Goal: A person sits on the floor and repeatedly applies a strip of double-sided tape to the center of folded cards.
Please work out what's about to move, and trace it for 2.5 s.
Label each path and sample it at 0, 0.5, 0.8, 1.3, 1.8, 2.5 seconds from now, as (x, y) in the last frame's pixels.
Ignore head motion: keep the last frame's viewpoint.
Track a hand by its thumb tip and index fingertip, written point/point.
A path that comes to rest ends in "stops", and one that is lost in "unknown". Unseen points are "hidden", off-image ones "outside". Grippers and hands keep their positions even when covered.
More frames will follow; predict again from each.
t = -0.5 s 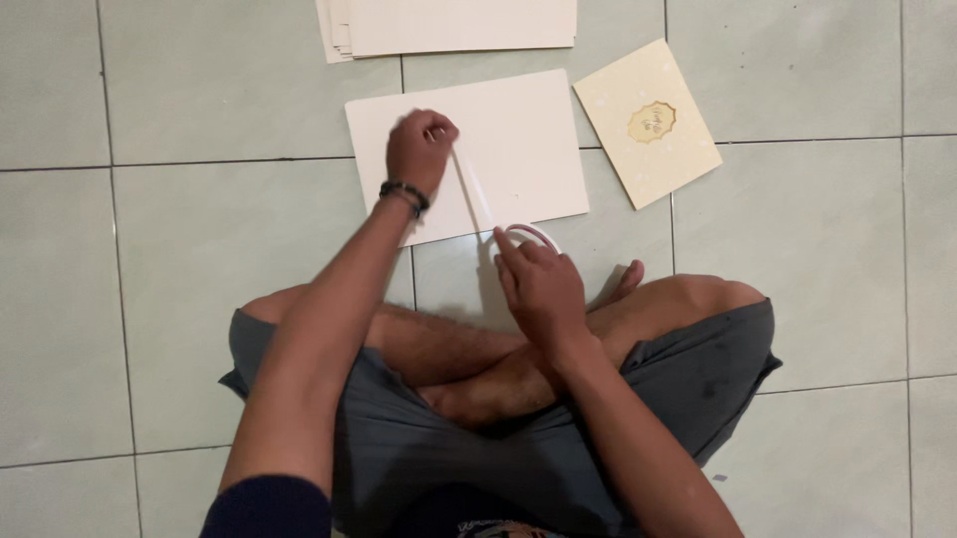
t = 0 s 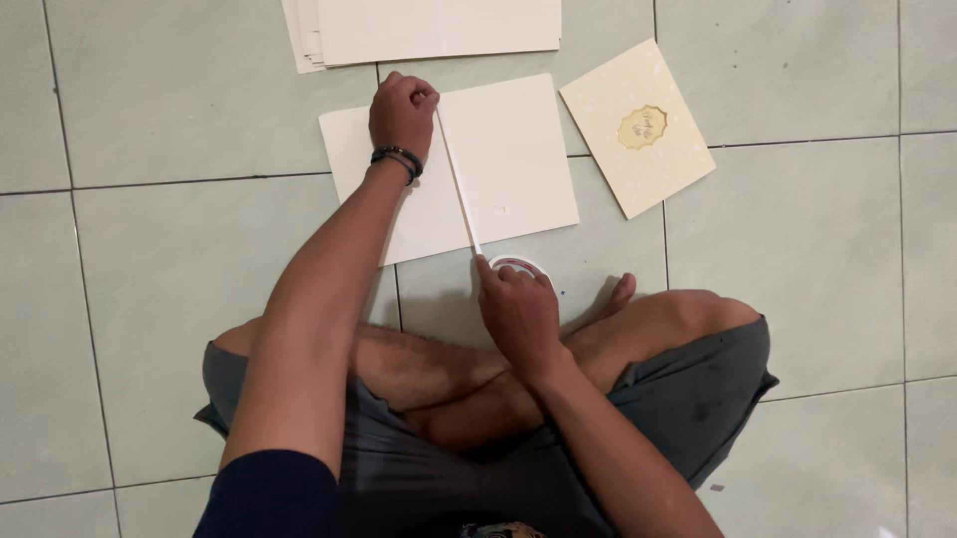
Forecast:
left hand: (426, 98)/(433, 104) (421, 101)/(431, 106) (423, 101)/(431, 106) (422, 97)/(432, 101) (424, 98)/(432, 103) (442, 125)/(426, 124)

